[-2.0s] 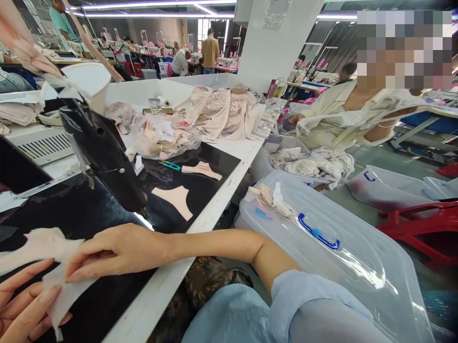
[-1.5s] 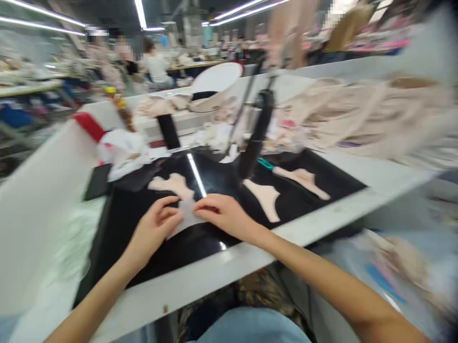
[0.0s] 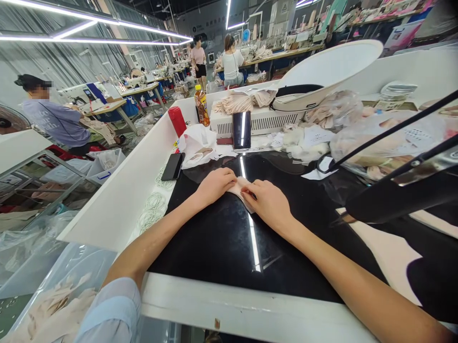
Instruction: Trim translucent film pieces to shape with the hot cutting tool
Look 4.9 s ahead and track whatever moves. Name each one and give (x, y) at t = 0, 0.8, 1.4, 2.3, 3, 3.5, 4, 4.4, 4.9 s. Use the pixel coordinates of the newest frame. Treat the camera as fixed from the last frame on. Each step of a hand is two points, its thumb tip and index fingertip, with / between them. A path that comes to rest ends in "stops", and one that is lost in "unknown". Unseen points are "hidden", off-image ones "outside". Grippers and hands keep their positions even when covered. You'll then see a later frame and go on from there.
translucent film piece: (390, 252) (390, 252) (390, 252) (390, 252) (390, 252) (390, 252) (390, 252) (403, 247) (423, 199)
left hand: (235, 183)/(236, 184) (228, 183)/(227, 182) (299, 240)/(291, 230) (378, 278)/(369, 256) (378, 278)/(370, 256) (371, 279)/(372, 263) (374, 284)/(381, 261) (373, 285)/(376, 264) (365, 275)/(372, 258)
right hand: (244, 191)/(246, 195) (245, 208)/(244, 204) (401, 268)/(389, 257) (384, 258)/(377, 260) (392, 258)/(375, 255) (412, 266)/(392, 267) (412, 267)/(395, 271) (439, 249)/(424, 252) outside

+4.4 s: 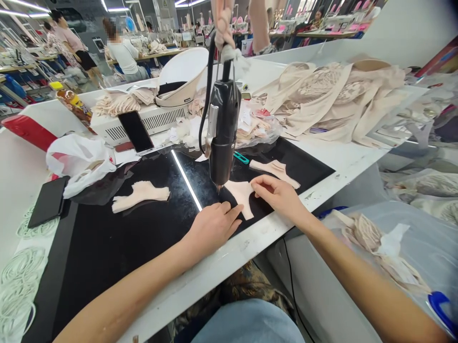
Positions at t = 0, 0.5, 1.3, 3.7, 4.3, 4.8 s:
translucent film piece: (241, 191) (236, 161) (247, 223) (191, 232) (190, 240) (187, 257)
left hand: (239, 222)/(241, 207) (235, 218)/(238, 204) (225, 195)/(224, 214) (185, 217)/(182, 221) (186, 220)/(184, 223) (184, 235)/(186, 237)
right hand: (251, 185)/(251, 189) (253, 134)/(253, 141) (262, 202)/(247, 208) (216, 228)/(221, 231) (216, 247)/(217, 255) (199, 231)/(198, 233)

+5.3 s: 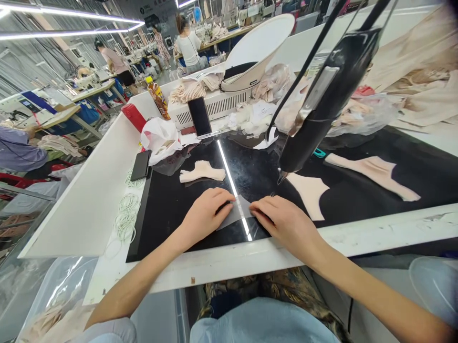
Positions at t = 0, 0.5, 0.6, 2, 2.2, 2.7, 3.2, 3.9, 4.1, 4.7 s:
translucent film piece: hidden hidden hidden outside (376, 175) (237, 221) (249, 216) (243, 215) (242, 221) (241, 229)
left hand: (232, 205)/(237, 203) (232, 210)/(237, 207) (232, 210)/(238, 206) (233, 213)/(238, 209) (235, 216)/(241, 210) (244, 226)/(238, 232) (236, 207)/(227, 216) (225, 195)/(219, 210) (224, 194)/(219, 208) (225, 197)/(221, 207)
right hand: (254, 211)/(251, 213) (298, 200)/(292, 199) (334, 184)/(326, 183) outside (390, 159)/(374, 161) (239, 228)/(232, 222) unknown

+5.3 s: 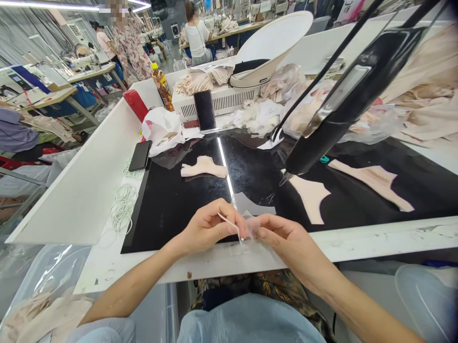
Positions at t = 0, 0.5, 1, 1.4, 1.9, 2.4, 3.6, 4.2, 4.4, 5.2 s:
black hot cutting tool: (351, 103) (351, 103) (351, 103) (351, 103) (351, 103) (351, 103) (351, 103) (351, 103) (351, 103) (324, 116)
translucent film piece: (245, 228) (246, 218) (242, 208) (242, 206) (241, 207) (241, 208) (245, 206) (248, 206) (249, 206) (256, 214)
left hand: (237, 226)/(229, 229) (245, 213)/(244, 208) (238, 206)/(236, 210) (235, 205)/(231, 206) (234, 207)/(229, 212) (234, 208)/(231, 211) (245, 214)/(244, 208) (247, 216)/(244, 208) (248, 216)/(244, 207) (253, 225)/(247, 215)
right hand: (254, 226)/(247, 229) (248, 211)/(252, 220) (252, 208)/(251, 211) (254, 204)/(247, 199) (251, 207)/(246, 203) (251, 207)/(247, 204) (251, 206)/(248, 205) (259, 212)/(254, 208) (264, 214)/(259, 209) (294, 129)/(316, 110)

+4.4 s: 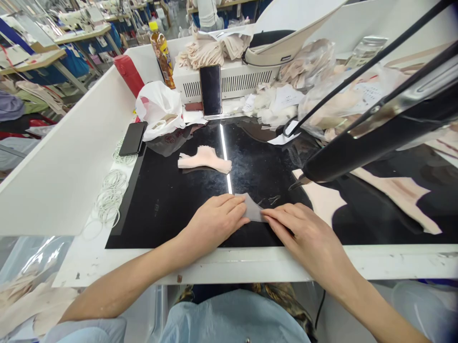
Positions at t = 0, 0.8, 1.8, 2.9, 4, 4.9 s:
black hot cutting tool: (390, 129) (401, 107) (352, 115) (324, 115) outside outside
translucent film piece: (251, 209) (260, 216) stops
left hand: (249, 220)/(246, 209) (254, 231)/(248, 217) (252, 232)/(248, 217) (254, 232)/(249, 217) (248, 229)/(252, 221) (279, 227)/(271, 230)
right hand: (268, 219)/(262, 213) (341, 123)/(379, 97) (278, 158)/(300, 129) (260, 159)/(277, 137) (377, 210)/(419, 164) (375, 218)/(424, 178)

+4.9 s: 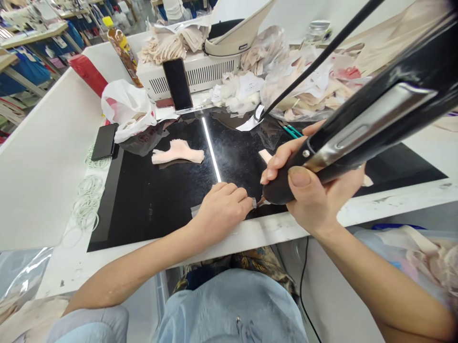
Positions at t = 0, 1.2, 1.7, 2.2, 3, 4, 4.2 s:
black hot cutting tool: (365, 129) (356, 128) (357, 118) (351, 117) (333, 141) (204, 138) (208, 138)
left hand: (249, 204)/(243, 208) (249, 205)/(249, 207) (251, 206)/(248, 207) (249, 207)/(249, 206) (230, 217)/(232, 201) (198, 219)/(198, 208) (199, 219)/(198, 212)
right hand: (283, 172)/(312, 136) (278, 171)/(312, 142) (289, 155)/(322, 133) (281, 155)/(309, 129) (288, 159)/(313, 127) (166, 180)/(193, 144) (170, 179)/(196, 142)

